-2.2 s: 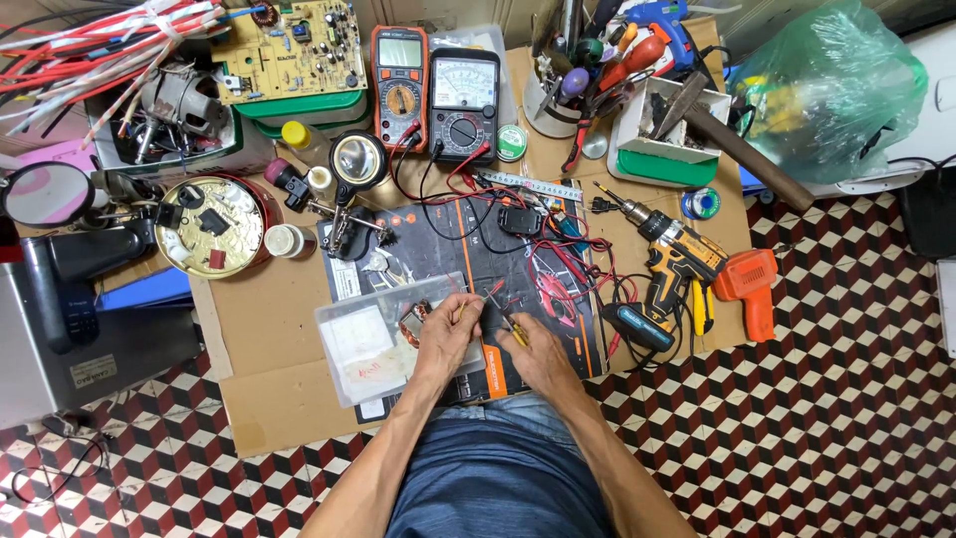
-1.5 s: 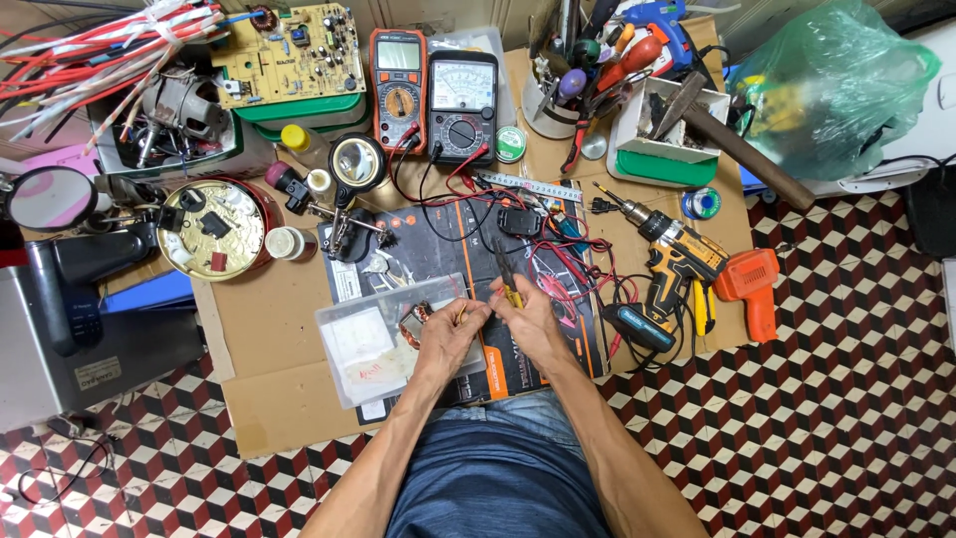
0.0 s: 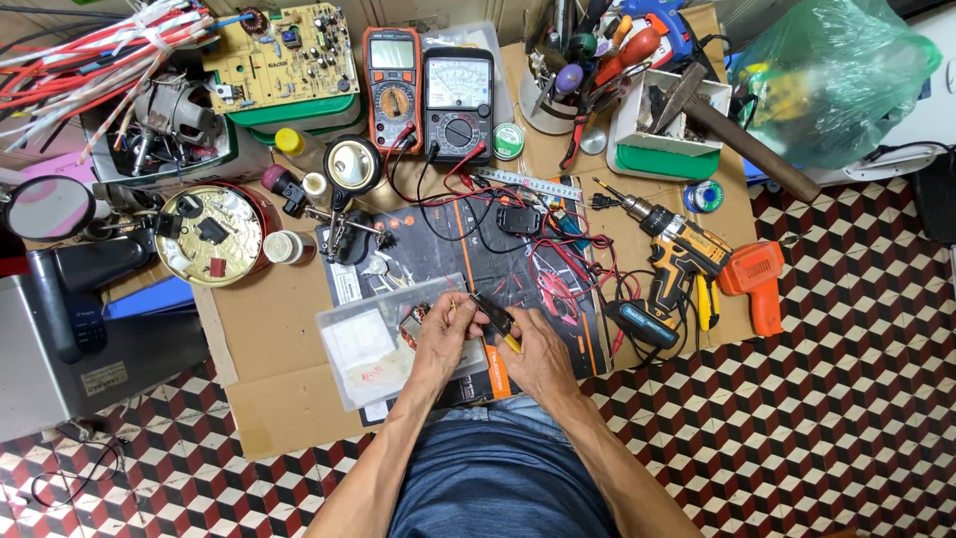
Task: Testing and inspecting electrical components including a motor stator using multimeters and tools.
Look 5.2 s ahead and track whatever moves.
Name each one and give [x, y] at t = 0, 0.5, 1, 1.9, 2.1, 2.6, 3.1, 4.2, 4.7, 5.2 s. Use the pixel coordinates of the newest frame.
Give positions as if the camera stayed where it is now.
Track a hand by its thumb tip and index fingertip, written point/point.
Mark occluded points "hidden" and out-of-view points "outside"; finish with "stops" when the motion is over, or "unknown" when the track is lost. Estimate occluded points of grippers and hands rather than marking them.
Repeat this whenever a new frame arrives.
yellow-handled wire stripper pliers: [502, 326] [504, 325] [508, 324] [552, 306] [544, 313] stops
black headlamp: [518, 218] [518, 218] [518, 218] [518, 218] [518, 218] [518, 218] [518, 218] [518, 218] [475, 202] [485, 200]
tangle of red and black leads: [574, 269] [574, 269] [574, 269] [574, 269] [574, 269] [605, 295] [586, 274] [644, 291] [654, 219] [654, 219]
left hand: [471, 304]/[476, 305] [471, 302]/[478, 302] [475, 305]/[480, 303] [478, 308]/[483, 311] [480, 311]/[481, 310] [556, 358]/[558, 343] [470, 386]/[489, 384] [574, 314]/[557, 319] [490, 205]/[461, 196] [471, 197]/[463, 195]
right hand: [498, 340]/[508, 311] [493, 332]/[510, 312] [497, 330]/[513, 314] [539, 320]/[565, 298] [551, 338]/[567, 318] [632, 325]/[630, 292] [596, 265]/[600, 247] [663, 302]/[661, 301] [665, 308]/[663, 314] [657, 301]/[651, 300]

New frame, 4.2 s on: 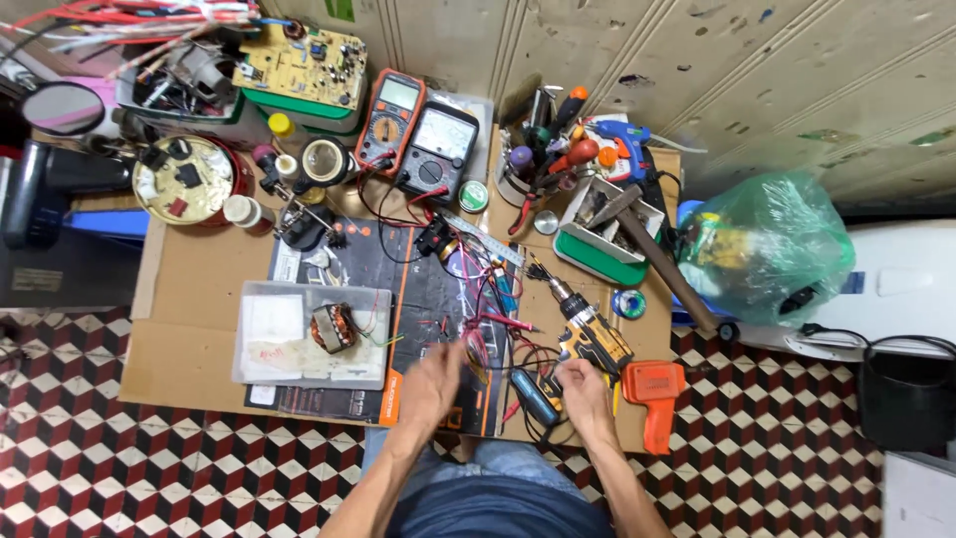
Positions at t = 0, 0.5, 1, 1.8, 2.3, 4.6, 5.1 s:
black headlamp: [436, 239] [424, 230] [430, 227] [394, 237] [371, 224] [311, 198] [311, 198]
yellow and black cordless drill: [590, 342] [590, 342] [585, 337] [636, 364] [643, 369] [553, 306] [553, 306]
black analog multimeter: [438, 152] [438, 152] [438, 152] [438, 152] [438, 152] [410, 116] [387, 77]
tangle of red and black leads: [505, 329] [513, 261] [513, 261] [513, 261] [513, 261] hidden hidden
left hand: [466, 348]/[454, 352] [433, 237]/[413, 223] [413, 222]/[412, 221] [381, 222]/[381, 229] [366, 220]/[357, 235] unknown
right hand: [561, 372]/[561, 371] [562, 378]/[562, 384] [558, 370]/[556, 370] [595, 391]/[603, 391] [603, 399]/[608, 404] [423, 155]/[423, 169] [350, 118]/[384, 116]

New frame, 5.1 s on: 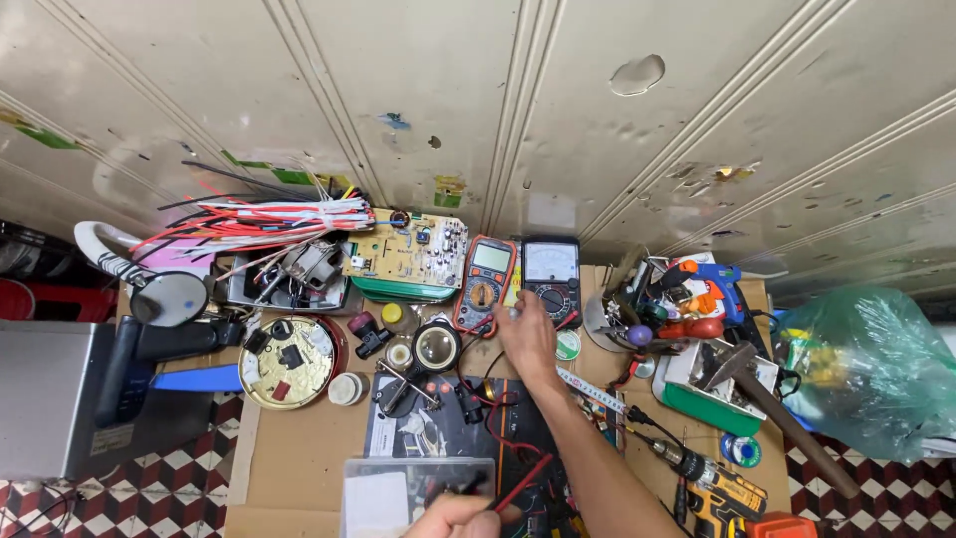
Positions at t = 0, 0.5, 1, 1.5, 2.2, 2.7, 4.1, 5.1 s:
red multimeter probe: hidden hidden [501, 436] [498, 431] [498, 427] [499, 425] [502, 492] outside
right hand: [498, 307]/[523, 295] [479, 304]/[519, 256] [495, 297]/[508, 293] [500, 295]/[509, 298] [502, 301]/[505, 293] [517, 311]/[500, 302] [501, 459]/[514, 494] outside

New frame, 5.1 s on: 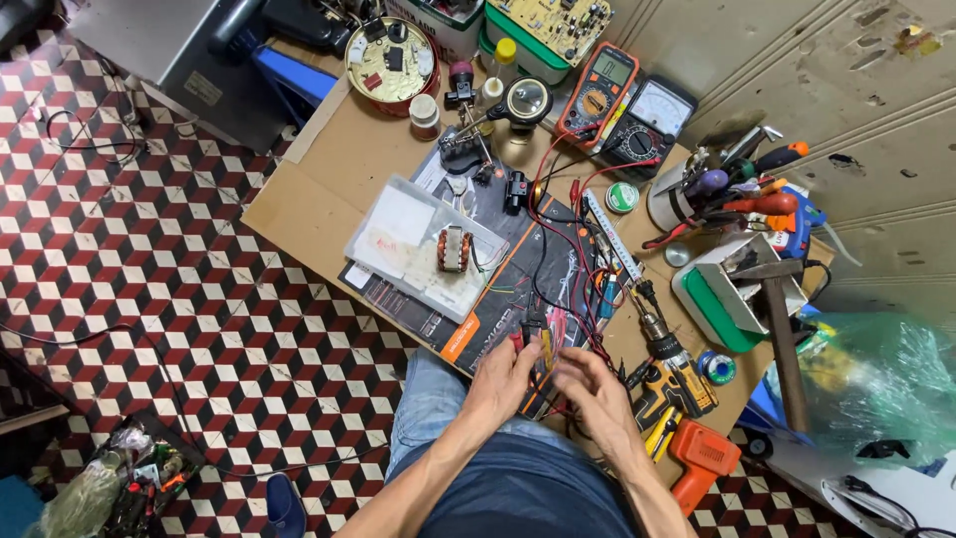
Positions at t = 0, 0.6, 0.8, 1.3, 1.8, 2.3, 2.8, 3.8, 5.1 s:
red multimeter probe: [518, 342] [571, 345] [581, 314] [549, 280] [537, 282] [548, 269] [547, 289] [569, 293] [496, 349]
black multimeter probe: [535, 332] [582, 342] [573, 329] [541, 281] [529, 279] [541, 265] [540, 285] [562, 289] [472, 365]
left hand: [537, 347]/[537, 345] [504, 324]/[508, 322] [471, 283]/[479, 283] [479, 280]/[484, 283] [481, 291]/[485, 288] [472, 291]/[480, 295] [473, 308]/[459, 296] [474, 299]/[479, 301] [483, 309]/[481, 312]
right hand: [555, 382]/[556, 356] [576, 311]/[565, 312] [569, 311]/[567, 319] [525, 275]/[522, 275] [514, 286]/[506, 278] [521, 267]/[519, 261] [520, 289]/[519, 282] [549, 287]/[545, 286] [488, 341]/[479, 343]

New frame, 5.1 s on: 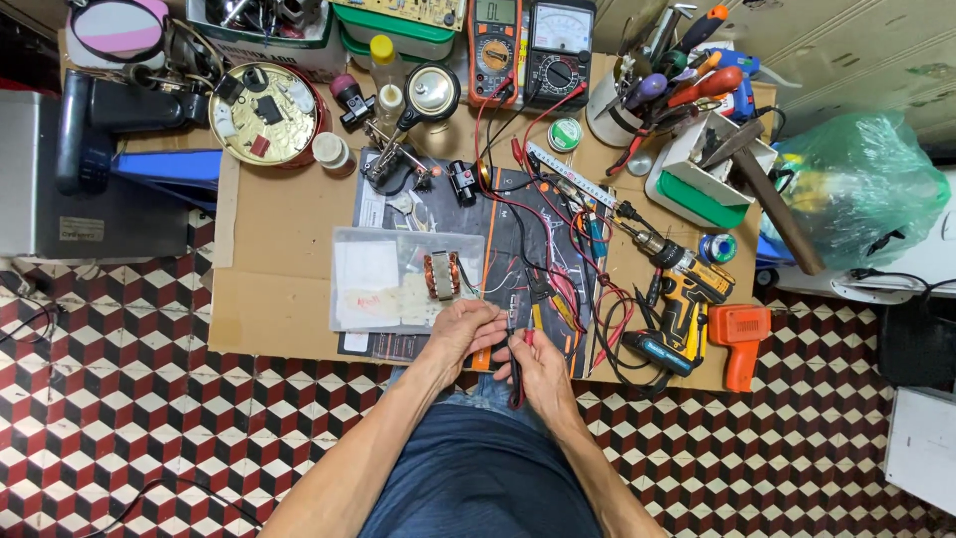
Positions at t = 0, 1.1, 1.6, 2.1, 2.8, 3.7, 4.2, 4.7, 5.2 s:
red multimeter probe: [527, 339] [538, 320] [526, 312] [530, 312] [525, 305] [526, 294] [529, 295] [531, 287] [533, 288]
black multimeter probe: [514, 366] [507, 357] [506, 359] [507, 358] [504, 358] [494, 341] stops
right hand: [517, 338]/[508, 341] [541, 299]/[535, 286] [524, 286]/[514, 277] [529, 286]/[517, 280] [522, 280]/[512, 270] [517, 272]/[510, 259] [521, 270]/[513, 259] [525, 264]/[518, 251] [527, 262]/[519, 250]

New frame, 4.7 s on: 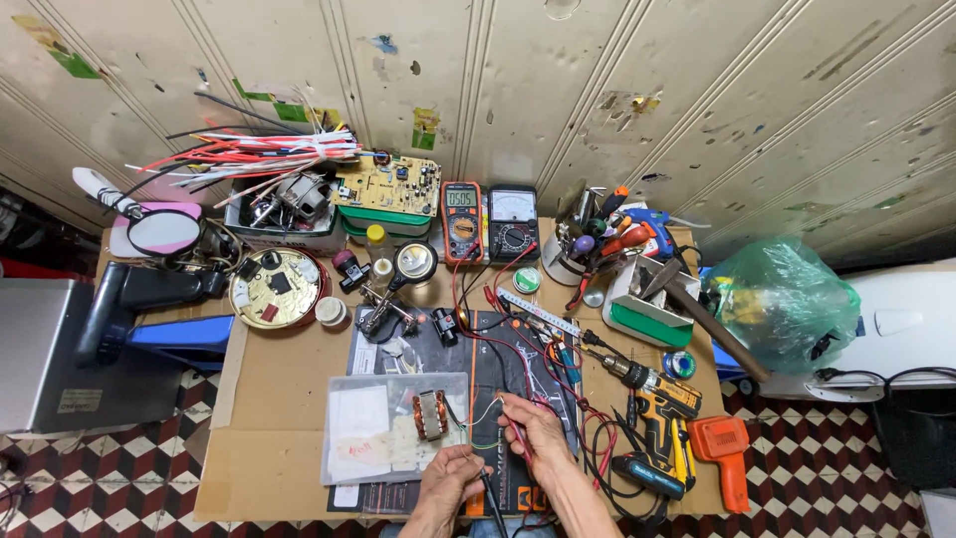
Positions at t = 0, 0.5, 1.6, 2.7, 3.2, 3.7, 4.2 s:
red multimeter probe: [517, 430] [518, 431] [525, 436] [517, 464] [518, 469] [517, 456] [523, 456]
left hand: [478, 459]/[471, 453] [478, 462]/[473, 452] [486, 459]/[484, 444] [489, 459]/[488, 439] stops
right hand: [508, 408]/[501, 397] [510, 407]/[503, 396] [516, 409]/[510, 397] [511, 442]/[500, 431] [511, 442]/[500, 431] [509, 435]/[500, 425] [512, 431]/[503, 423]

